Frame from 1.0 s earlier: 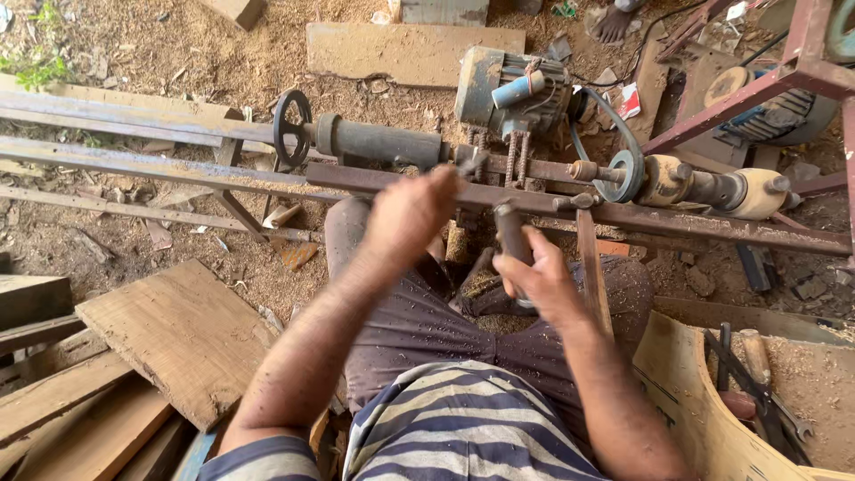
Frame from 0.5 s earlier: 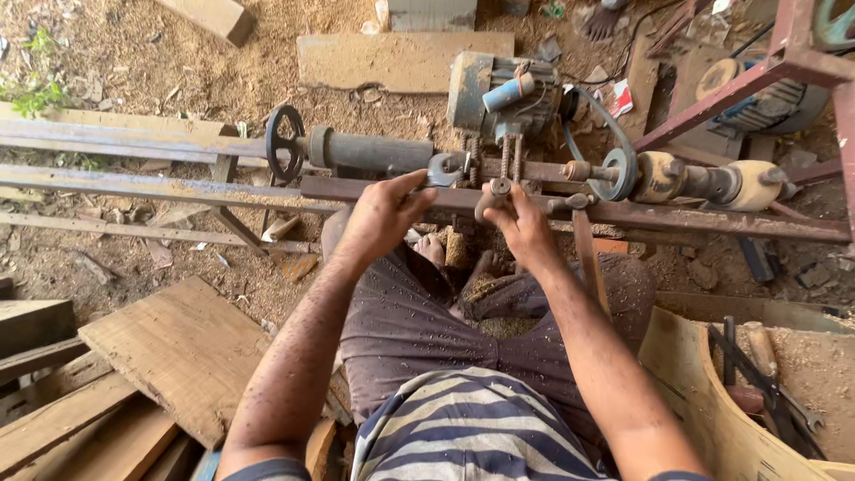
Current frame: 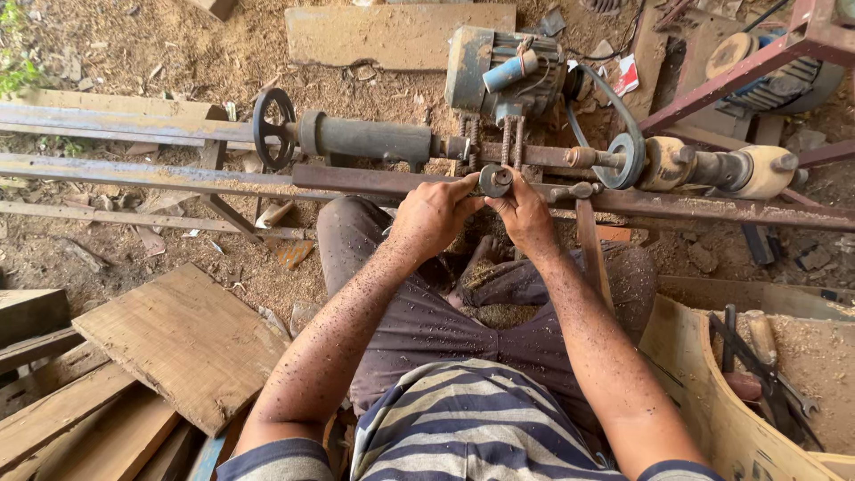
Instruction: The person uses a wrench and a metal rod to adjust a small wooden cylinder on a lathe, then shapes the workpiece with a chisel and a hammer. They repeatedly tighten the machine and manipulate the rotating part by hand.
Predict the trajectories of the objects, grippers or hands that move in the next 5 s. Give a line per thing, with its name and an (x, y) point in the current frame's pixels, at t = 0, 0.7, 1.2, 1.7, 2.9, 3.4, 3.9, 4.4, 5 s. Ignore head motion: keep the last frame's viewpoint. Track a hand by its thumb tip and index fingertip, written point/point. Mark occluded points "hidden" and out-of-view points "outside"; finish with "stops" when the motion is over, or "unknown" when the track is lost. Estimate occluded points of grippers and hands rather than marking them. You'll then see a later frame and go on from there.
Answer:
wooden-handled hammer: (588, 238) (588, 238) (588, 238) (588, 238) (609, 178) (537, 187) (551, 203) (581, 171) (534, 194)
left hand: (481, 201)/(481, 171) (489, 201)/(477, 176) (486, 190)/(480, 183) (488, 192)/(473, 179) (482, 198)/(474, 193) (487, 199)/(474, 194) (482, 202)/(472, 209) (476, 197)/(473, 199) (480, 202)/(470, 209)
right hand: (490, 197)/(498, 169) (488, 193)/(497, 168) (483, 195)/(500, 172) (480, 194)/(494, 172) (593, 220)/(615, 177) (559, 216)/(570, 172) (564, 241)/(575, 198) (595, 212)/(609, 169) (552, 222)/(555, 179)

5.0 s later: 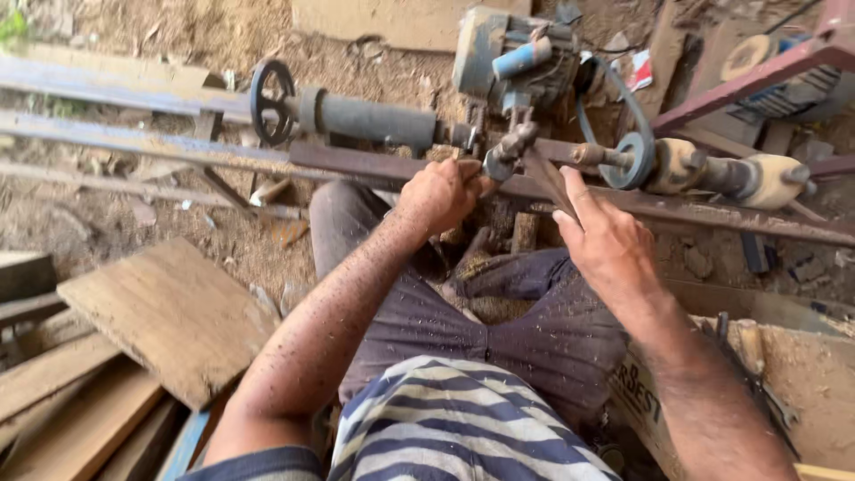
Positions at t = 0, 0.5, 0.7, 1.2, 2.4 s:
small wooden cylinder: (502, 158) (504, 154) (504, 153) hidden (523, 233)
round-headed metal wrench: (490, 167) (488, 168) (493, 158) (489, 167) (488, 195)
wooden-handled hammer: (544, 175) (552, 173) (558, 147) (545, 180) (585, 239)
left hand: (486, 180)/(473, 186) (485, 183)/(473, 182) (483, 170)/(465, 165) (488, 180)/(476, 172) (473, 205)/(469, 183)
right hand: (561, 205)/(568, 160) (567, 215)/(580, 170) (559, 213)/(579, 162) (554, 219)/(574, 169) (509, 267)/(513, 224)

